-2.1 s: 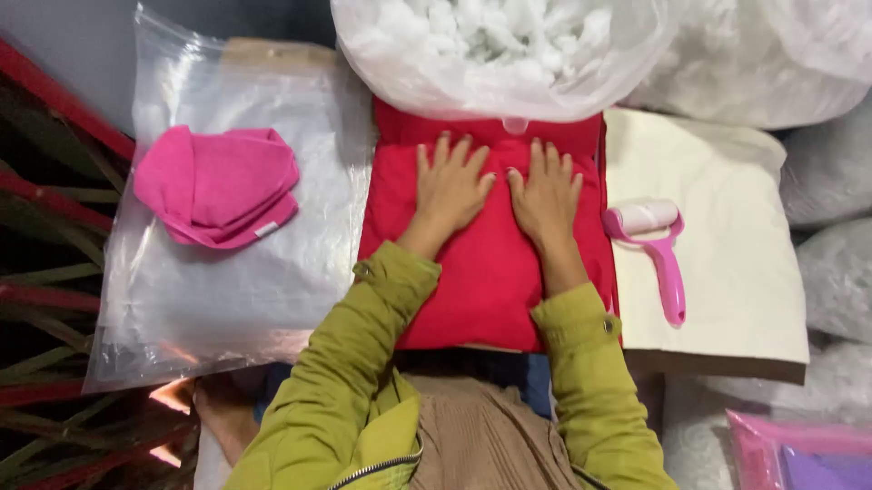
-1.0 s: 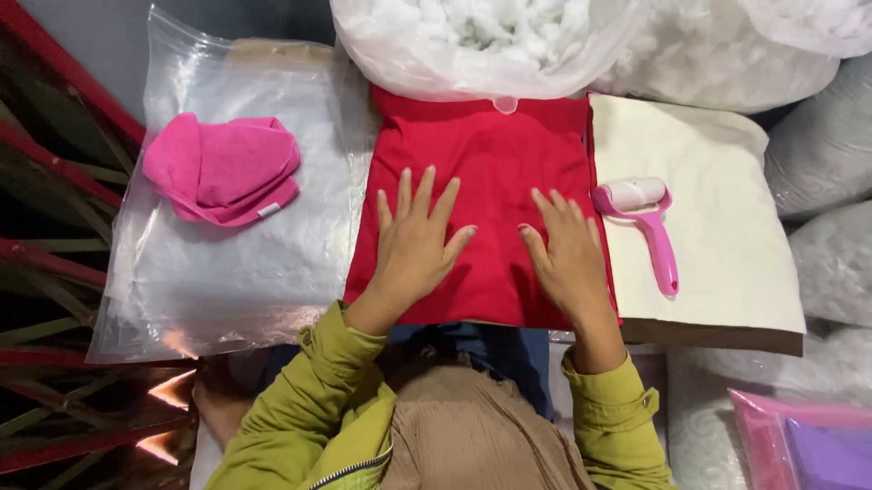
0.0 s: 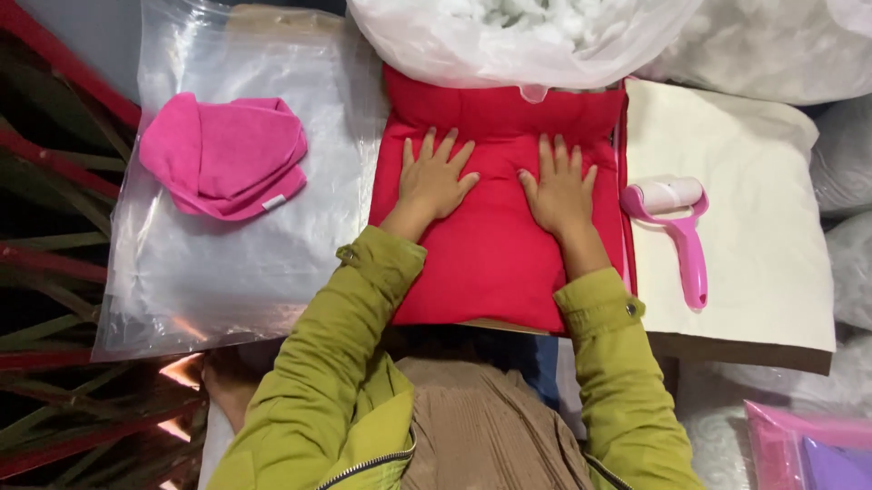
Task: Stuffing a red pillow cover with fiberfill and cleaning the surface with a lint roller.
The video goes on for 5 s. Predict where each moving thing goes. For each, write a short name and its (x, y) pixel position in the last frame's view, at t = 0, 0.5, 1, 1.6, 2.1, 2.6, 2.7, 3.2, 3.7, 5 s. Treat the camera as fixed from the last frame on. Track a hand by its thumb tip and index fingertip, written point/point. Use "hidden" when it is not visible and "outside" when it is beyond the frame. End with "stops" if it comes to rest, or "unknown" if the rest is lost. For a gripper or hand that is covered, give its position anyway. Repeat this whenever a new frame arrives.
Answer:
red pillow cover: (501, 207) (496, 219) (490, 231) (500, 246) (577, 202) (627, 355) (541, 260) (490, 211) (476, 227) (480, 210)
left hand: (477, 174)/(470, 145) (489, 284)/(491, 247) (464, 326)/(485, 294) (440, 295)/(455, 281) (343, 104)/(374, 116) (358, 195)/(386, 160) (400, 109)/(400, 114) (349, 298)/(352, 292) (467, 269)/(461, 227) (517, 316)/(531, 290)
right hand: (522, 170)/(542, 137) (504, 271)/(504, 234) (537, 290)/(534, 298) (527, 327)/(538, 309) (851, 229)/(812, 192) unknown

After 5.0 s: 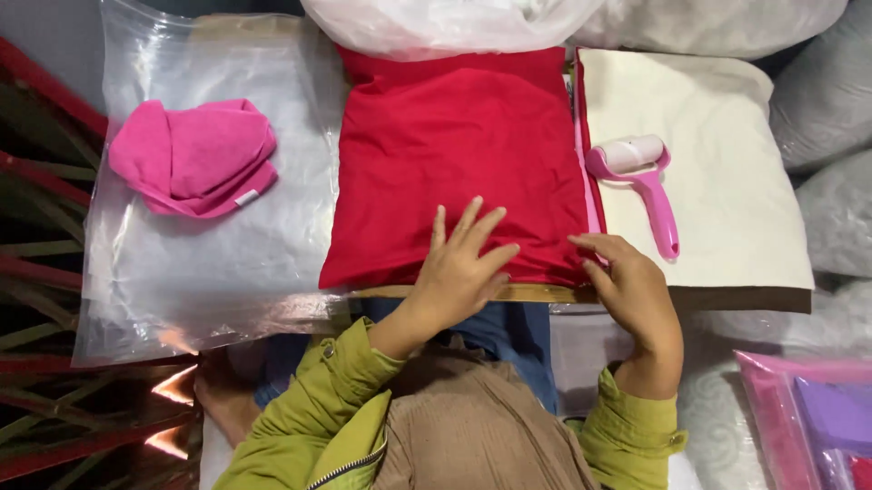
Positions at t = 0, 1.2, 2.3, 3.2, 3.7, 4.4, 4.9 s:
red pillow cover: (456, 170) (458, 177) (464, 182) (467, 185) (473, 169) (466, 155) (461, 157)
left hand: (503, 273)/(514, 243) (524, 273)/(525, 275) (419, 289)/(416, 272) (472, 308)/(451, 258) (404, 171)/(410, 187) (422, 168)/(438, 145) (474, 182)/(478, 145)
right hand: (581, 262)/(569, 240) (581, 268)/(571, 262) (519, 303)/(517, 285) (515, 277)/(516, 276) (545, 191)/(540, 192) (538, 161)/(524, 128) (481, 169)/(483, 133)

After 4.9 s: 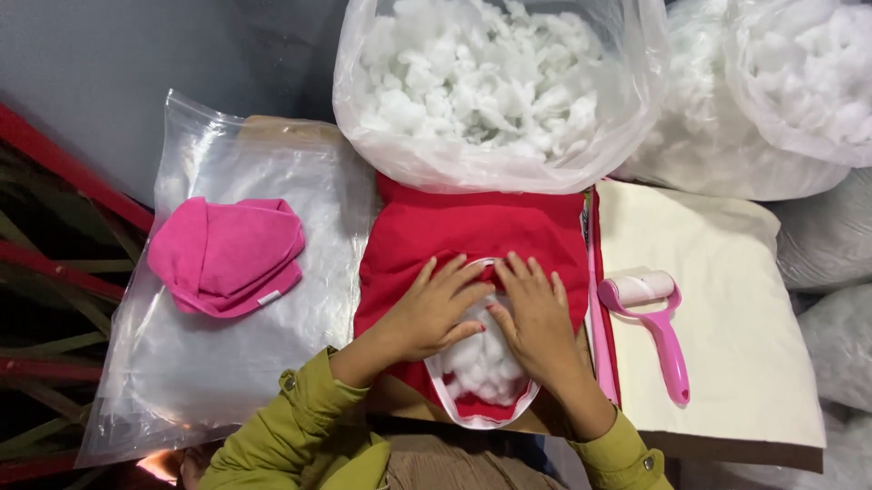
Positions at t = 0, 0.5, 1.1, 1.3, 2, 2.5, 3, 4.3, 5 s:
clump of white fiberfill: hidden (493, 86) (517, 78) (546, 145) (474, 326) (484, 329) (486, 308) (494, 331) (492, 333)
left hand: (485, 321)/(492, 283) (457, 122)/(459, 61) (481, 75)/(475, 71) (518, 151)/(509, 146) (460, 343)/(473, 324) (466, 351)/(474, 342) (452, 310)/(470, 291) (412, 370)/(431, 329) (400, 343)/(410, 333)
right hand: (493, 303)/(498, 265) (506, 142)/(513, 88) (550, 98)/(563, 91) (596, 160)/(617, 168) (475, 369)/(482, 327) (504, 385)/(512, 324) (503, 314)/(504, 294) (431, 419)/(434, 392) (449, 413)/(455, 410)

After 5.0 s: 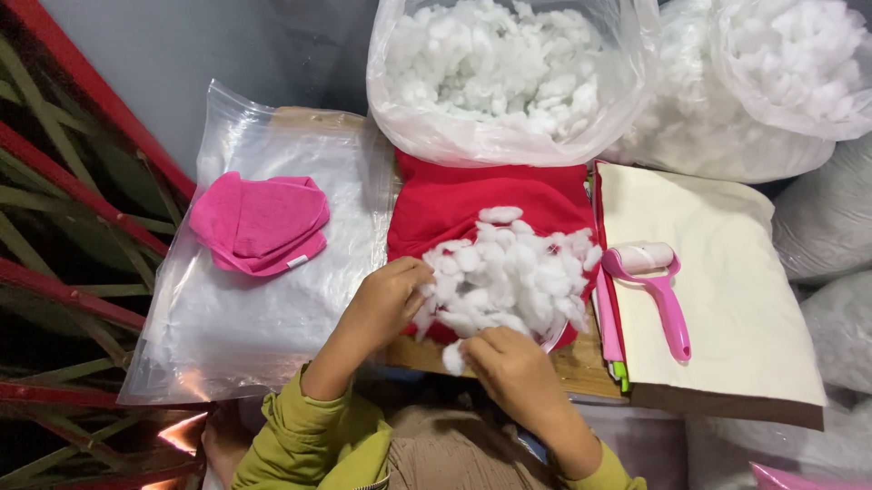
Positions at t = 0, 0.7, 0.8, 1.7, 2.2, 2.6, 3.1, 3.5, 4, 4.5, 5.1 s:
clump of white fiberfill: (507, 283) (504, 273) (502, 272) (508, 283) (517, 300) (522, 303) (502, 285) (495, 286) (509, 296) stops
left hand: (422, 295)/(431, 284) (497, 306)/(505, 266) (494, 304)/(501, 267) (501, 317)/(471, 231) (500, 303)/(525, 274) (511, 287)/(529, 275) (508, 305)/(510, 253) (523, 319)/(511, 262) (419, 337)/(419, 326) (466, 333)/(459, 327) (544, 301)/(527, 264)
right hand: (468, 353)/(473, 351) (504, 296)/(510, 260) (500, 296)/(505, 263) (505, 238)/(512, 200) (498, 314)/(498, 310) (571, 284)/(573, 250) (506, 291)/(518, 254) (511, 286)/(516, 253) (444, 365)/(445, 340) (488, 344)/(482, 331) (530, 291)/(527, 261)

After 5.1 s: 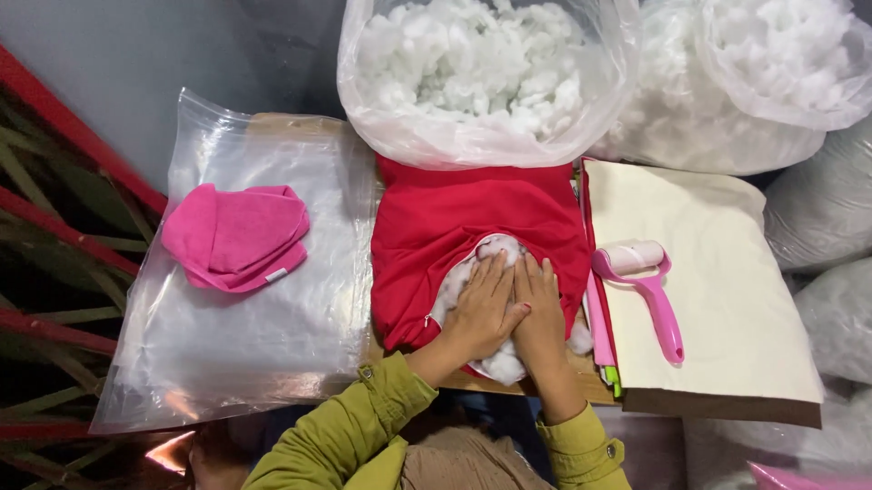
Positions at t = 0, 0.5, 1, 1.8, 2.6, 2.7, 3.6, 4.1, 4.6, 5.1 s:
left hand: (531, 306)/(513, 268) (560, 346)/(535, 270) (591, 351)/(603, 328) (493, 313)/(496, 267) (518, 374)/(520, 307) (518, 403)/(534, 323) (500, 420)/(522, 389) (488, 293)/(484, 286) (495, 362)/(487, 308) (493, 327)/(504, 300)
right hand: (518, 295)/(513, 264) (552, 305)/(561, 269) (597, 350)/(598, 338) (498, 300)/(502, 260) (531, 313)/(532, 278) (552, 335)/(556, 303) (522, 334)/(526, 328) (518, 306)/(520, 278) (505, 301)/(501, 279) (508, 328)/(513, 286)

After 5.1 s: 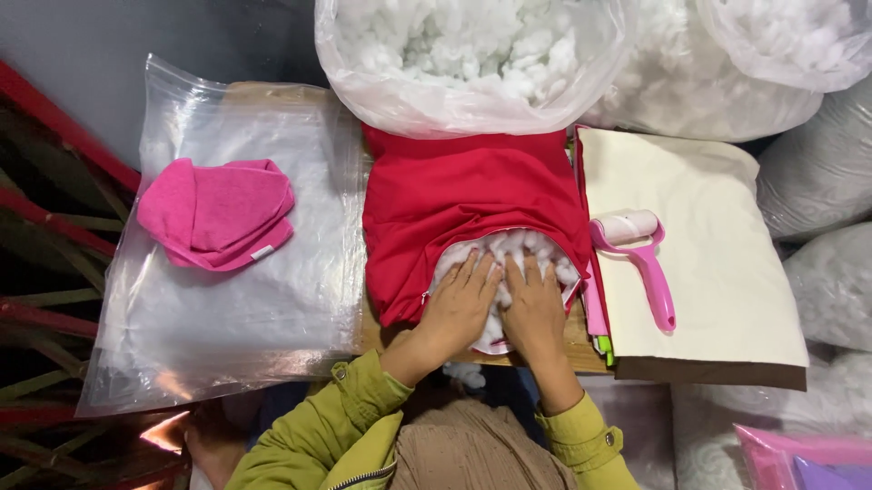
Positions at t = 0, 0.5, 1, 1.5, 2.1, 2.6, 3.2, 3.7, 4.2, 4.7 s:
clump of white fiberfill: (499, 283) (509, 298) (495, 272) (517, 320) (491, 277) (483, 311) (493, 300) (519, 321) stops
left hand: (487, 301)/(499, 273) (496, 310)/(488, 255) (469, 277)/(475, 268) (479, 315)/(491, 286) (455, 263)/(474, 226) (444, 293)/(457, 243) (408, 303)/(408, 297) (424, 309)/(425, 308) (436, 316)/(437, 316) (411, 297)/(405, 290)
right hand: (502, 301)/(507, 259) (522, 288)/(524, 251) (487, 273)/(489, 250) (509, 288)/(515, 265) (490, 256)/(489, 223) (496, 304)/(493, 253) (473, 306)/(460, 281) (438, 336)/(452, 328) (450, 316)/(456, 315) (535, 302)/(537, 295)

